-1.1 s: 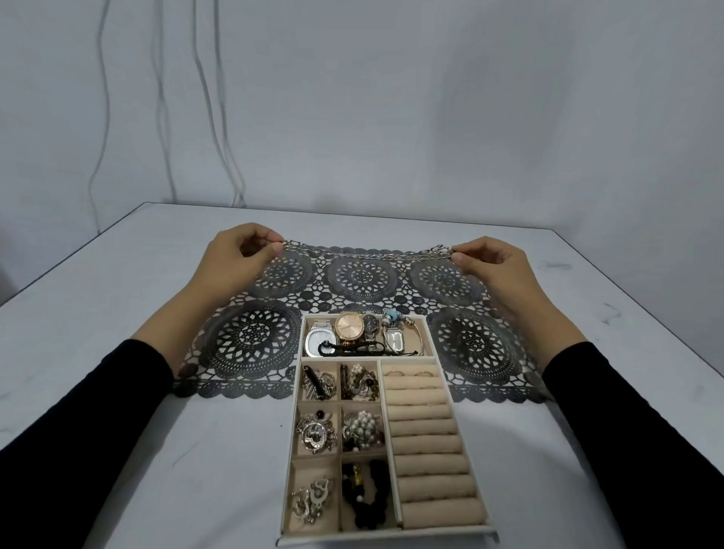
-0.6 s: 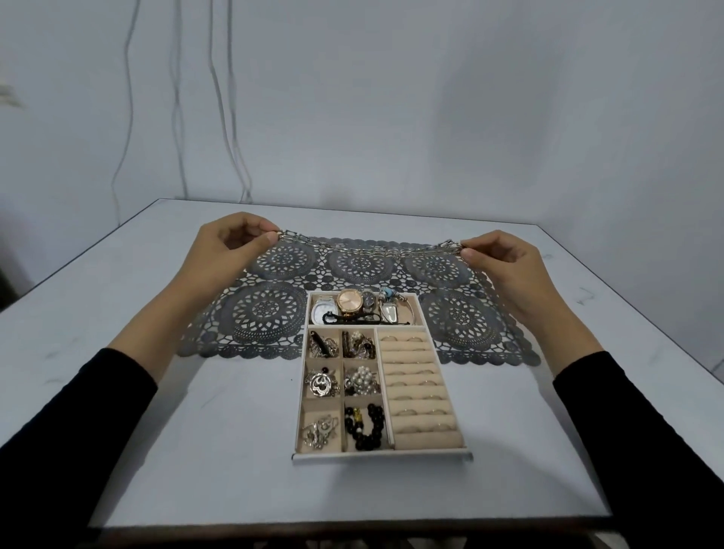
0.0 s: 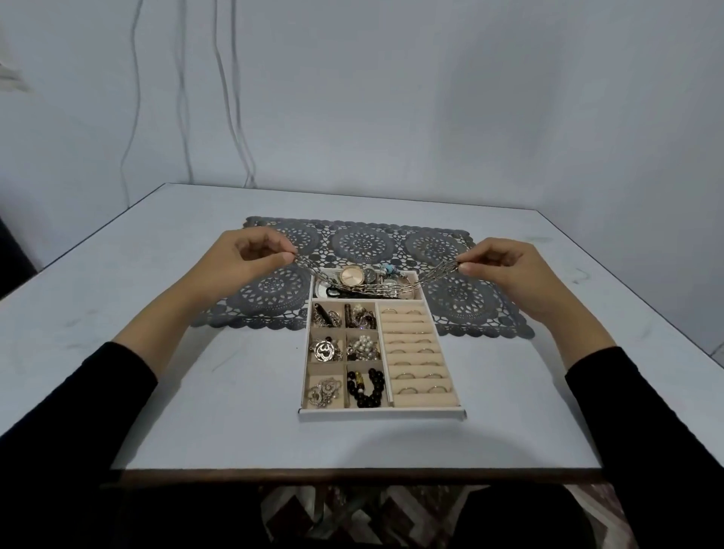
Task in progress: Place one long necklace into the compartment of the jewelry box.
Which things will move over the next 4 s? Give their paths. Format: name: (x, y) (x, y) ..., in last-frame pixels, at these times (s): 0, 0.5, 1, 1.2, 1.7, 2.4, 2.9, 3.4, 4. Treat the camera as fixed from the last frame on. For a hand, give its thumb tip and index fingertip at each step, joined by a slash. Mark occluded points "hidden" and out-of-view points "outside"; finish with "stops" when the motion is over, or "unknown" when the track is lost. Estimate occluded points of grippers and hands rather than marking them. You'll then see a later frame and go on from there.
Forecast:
white compartmented jewelry box: (376, 340) (376, 340) (376, 340) (376, 340) (376, 340) (376, 340) (375, 339) (375, 339) (373, 288)
gray lace placemat: (362, 268) (362, 268) (362, 268) (362, 268) (362, 268) (362, 268) (362, 268) (362, 268) (362, 237)
left hand: (290, 258)/(295, 254) (324, 264)/(329, 257) (334, 280)/(340, 273) (328, 280)/(334, 272) (336, 286)/(339, 279) (320, 289)/(322, 287) (312, 281)/(319, 263) (313, 296)/(314, 268) (319, 255)/(319, 236)
right hand: (462, 272)/(459, 261) (413, 264)/(411, 253) (416, 287)/(411, 275) (413, 287)/(407, 278) (414, 288)/(404, 281) (422, 282)/(411, 269) (421, 297)/(415, 272) (424, 298)/(418, 275) (415, 257)/(410, 242)

